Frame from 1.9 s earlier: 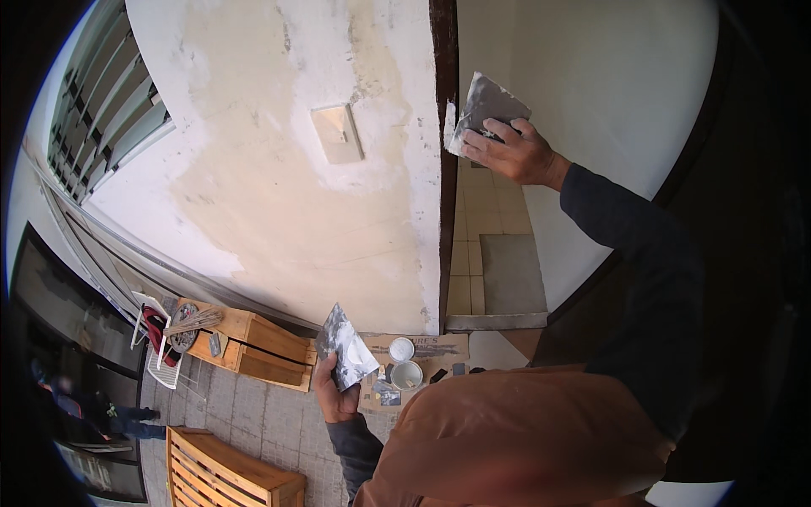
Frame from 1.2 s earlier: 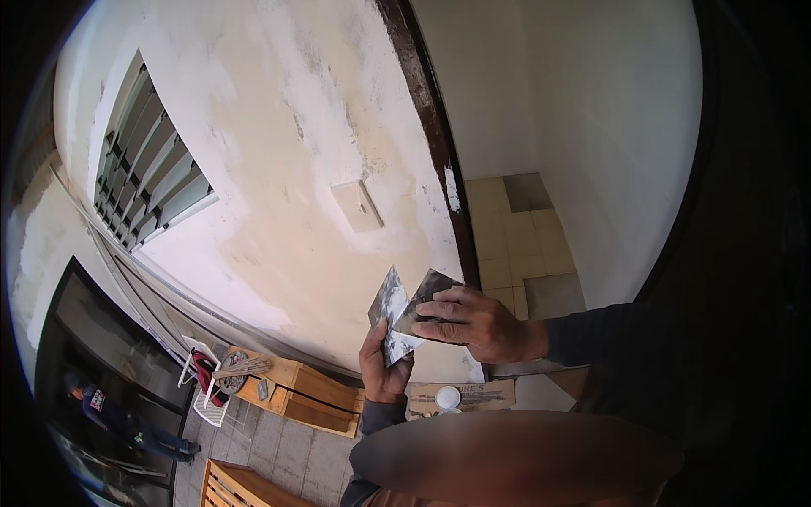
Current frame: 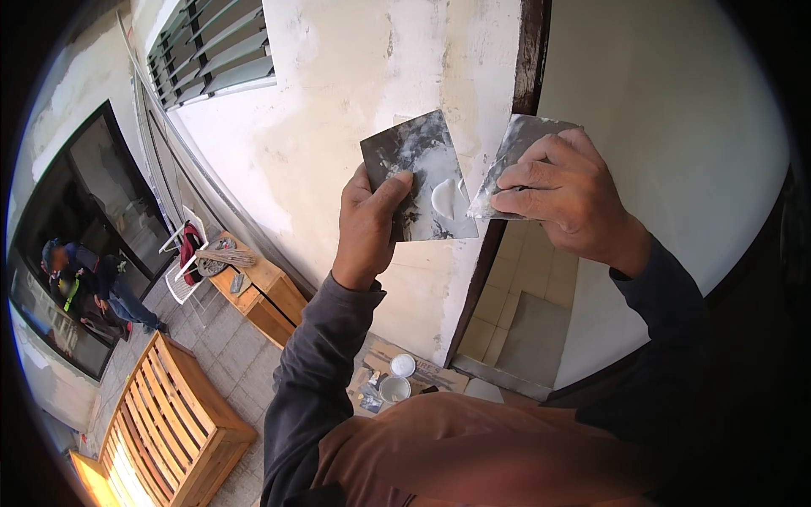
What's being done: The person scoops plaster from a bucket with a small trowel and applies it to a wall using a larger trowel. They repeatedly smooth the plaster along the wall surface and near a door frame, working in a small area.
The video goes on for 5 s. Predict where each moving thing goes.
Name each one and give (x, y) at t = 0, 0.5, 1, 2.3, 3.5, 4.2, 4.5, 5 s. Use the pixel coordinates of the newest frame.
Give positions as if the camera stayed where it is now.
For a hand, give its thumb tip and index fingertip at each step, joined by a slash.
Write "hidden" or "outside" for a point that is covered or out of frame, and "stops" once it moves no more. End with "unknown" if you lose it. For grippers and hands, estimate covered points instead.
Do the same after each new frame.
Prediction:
large metal scraper blade with plaster blob: (419, 176) (398, 180) (364, 212) (362, 322) (348, 330) (351, 329) (343, 329) (343, 336)
small plaster-smeared metal scraper blade: (523, 165) (474, 173) (591, 26) outside outside outside outside outside
left hand: (408, 173)/(408, 159) (373, 179)/(382, 169) (347, 217)/(354, 204) (351, 324)/(352, 312) (336, 333)/(339, 323) (338, 333)/(341, 321) (331, 332)/(335, 321) (327, 337)/(330, 326)
right hand: (524, 196)/(500, 205) (498, 191)/(462, 183) (595, 65)/(570, 55) outside outside outside outside outside

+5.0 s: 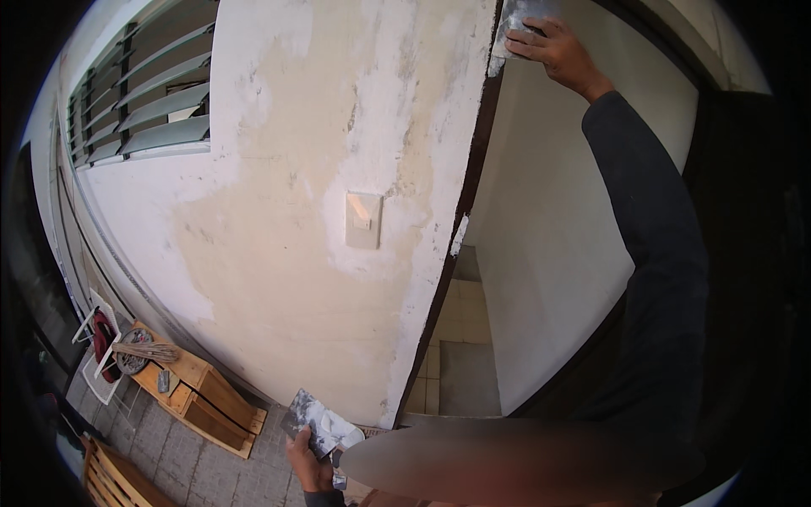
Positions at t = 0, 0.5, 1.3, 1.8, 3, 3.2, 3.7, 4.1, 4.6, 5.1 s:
large metal scraper blade with plaster blob: (322, 423) (322, 427) (311, 423) (270, 399) (352, 368) (373, 345) (316, 365) (300, 451) (296, 461) (298, 461)
small plaster-smeared metal scraper blade: (523, 27) (525, 34) (559, 162) (565, 249) (442, 368) (462, 319) (470, 304) (517, 174) (520, 166) (517, 159)
left hand: (307, 429)/(304, 417) (312, 433)/(308, 420) (301, 430)/(298, 413) (258, 407)/(260, 396) (341, 373)/(336, 361) (365, 348)/(357, 336) (306, 376)/(300, 364) (291, 456)/(289, 452) (286, 468)/(286, 465) (288, 467)/(288, 465)
right hand: (539, 45)/(512, 41) (539, 53)/(515, 52) (529, 57)/(514, 47) (564, 262)/(569, 243) (443, 373)/(434, 364) (472, 338)/(456, 337) (483, 320)/(461, 325) (505, 199)/(489, 194) (510, 192)/(494, 186) (514, 185)/(494, 183)

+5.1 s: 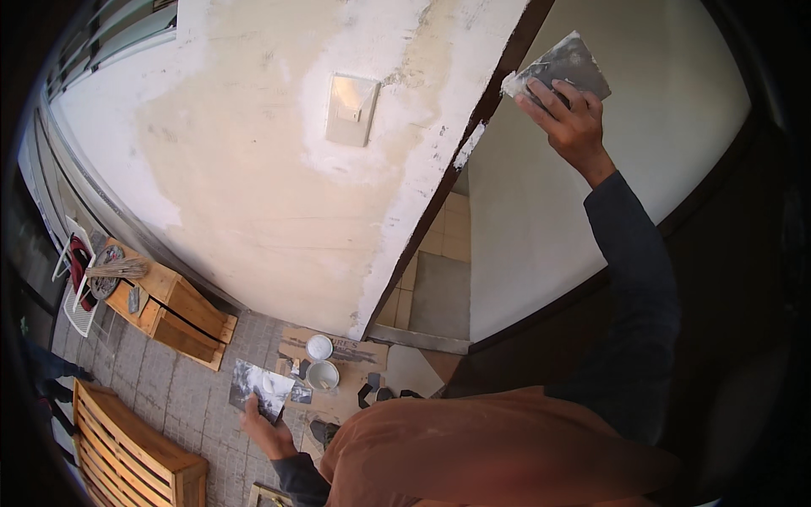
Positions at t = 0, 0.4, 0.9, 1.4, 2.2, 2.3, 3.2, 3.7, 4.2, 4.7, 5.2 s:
large metal scraper blade with plaster blob: (261, 389) (259, 389) (259, 390) (258, 388) (257, 384) (255, 383) (250, 381) (248, 392) (245, 393) (240, 362) (361, 262)
small plaster-smeared metal scraper blade: (559, 77) (558, 84) (563, 74) (557, 91) (555, 71) (557, 84) (568, 30) (560, 44) (562, 35) (552, 150) (460, 250)
left hand: (250, 397)/(251, 393) (249, 398)/(249, 393) (249, 397)/(249, 392) (247, 394)/(248, 389) (248, 392)/(248, 387) (245, 393)/(246, 388) (239, 392)/(240, 384) (237, 400)/(238, 393) (237, 401)/(237, 393) (232, 371)/(233, 357) (343, 269)/(357, 251)
right hand: (547, 105)/(525, 95) (547, 109)/(518, 97) (550, 106)/(525, 89) (539, 121)/(520, 108) (544, 108)/(525, 96) (543, 114)/(522, 103) (559, 61)/(537, 54) (542, 73)/(524, 61) (547, 68)/(527, 57) (534, 178)/(519, 161) (452, 292)/(430, 285)

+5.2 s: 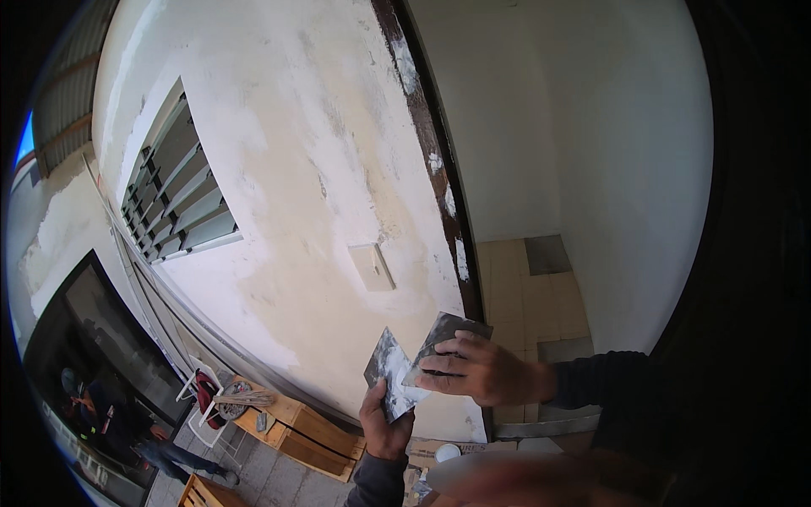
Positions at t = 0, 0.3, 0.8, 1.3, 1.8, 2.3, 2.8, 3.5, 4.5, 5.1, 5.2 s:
large metal scraper blade with plaster blob: (394, 374) (367, 353) (394, 241) (396, 206) (339, 136) (336, 128) stops
small plaster-smeared metal scraper blade: (446, 351) (494, 290) (536, 211) (483, 168) (447, 68) hidden hidden hidden hidden hidden hidden
left hand: (379, 380)/(391, 366) (354, 362)/(357, 339) (370, 250)/(372, 231) (370, 206)/(382, 189) (323, 144)/(325, 135) (326, 142)/(331, 134) stops
right hand: (451, 384)/(420, 382) (513, 306)/(494, 288) (541, 241)/(527, 232) (499, 199)/(475, 202) (484, 75)/(451, 68) outside outside outside outside outside outside

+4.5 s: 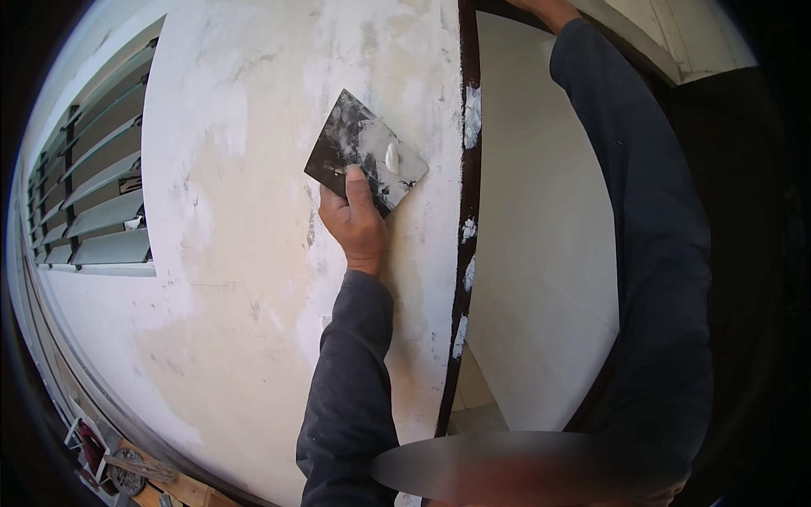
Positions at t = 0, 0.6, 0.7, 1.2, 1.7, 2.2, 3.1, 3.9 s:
large metal scraper blade with plaster blob: (365, 153) (365, 153) (365, 153) (364, 154) (355, 161) (357, 159) (343, 163) (355, 359)
small plaster-smeared metal scraper blade: hidden hidden hidden hidden (486, 4) outside (575, 68) (532, 292)
left hand: (352, 168)/(356, 164) (351, 168)/(356, 164) (352, 168)/(356, 163) (348, 171)/(349, 161) (334, 171)/(336, 159) (338, 169)/(340, 160) (320, 167)/(324, 155) (320, 377)/(317, 350)
right hand: outside outside outside outside (490, 11)/outside (491, 1)/outside (583, 78)/(561, 58) (531, 329)/(514, 333)

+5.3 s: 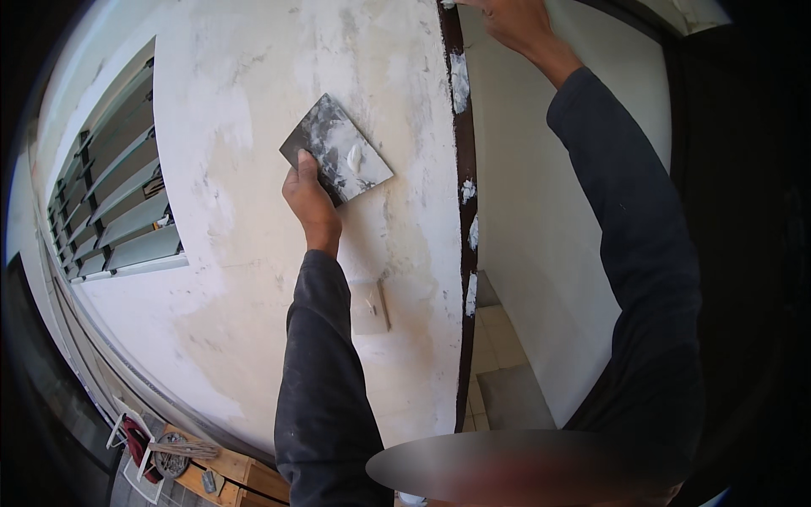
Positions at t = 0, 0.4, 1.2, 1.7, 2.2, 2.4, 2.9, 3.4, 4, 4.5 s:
large metal scraper blade with plaster blob: (336, 151) (337, 146) (336, 148) (325, 153) (307, 158) (302, 190) outside outside outside (420, 490)
small plaster-smeared metal scraper blade: hidden (492, 1) (499, 11) (539, 44) (570, 109) (562, 92) (578, 268) (532, 377) (520, 437) (490, 475)
left hand: (302, 149)/(320, 166) (303, 148)/(321, 159) (303, 146)/(322, 165) (290, 152)/(309, 150) (278, 156)/(291, 146) (273, 200)/(287, 186) outside outside outside (406, 488)/(408, 479)
right hand: (481, 12)/(460, 7) (488, 9)/(466, 2) (502, 13)/(475, 5) (537, 55)/(511, 36) (564, 125)/(550, 110) (555, 106)/(541, 89) (589, 274)/(588, 251) (541, 376)/(539, 356) (526, 443)/(521, 428) (496, 491)/(480, 497)

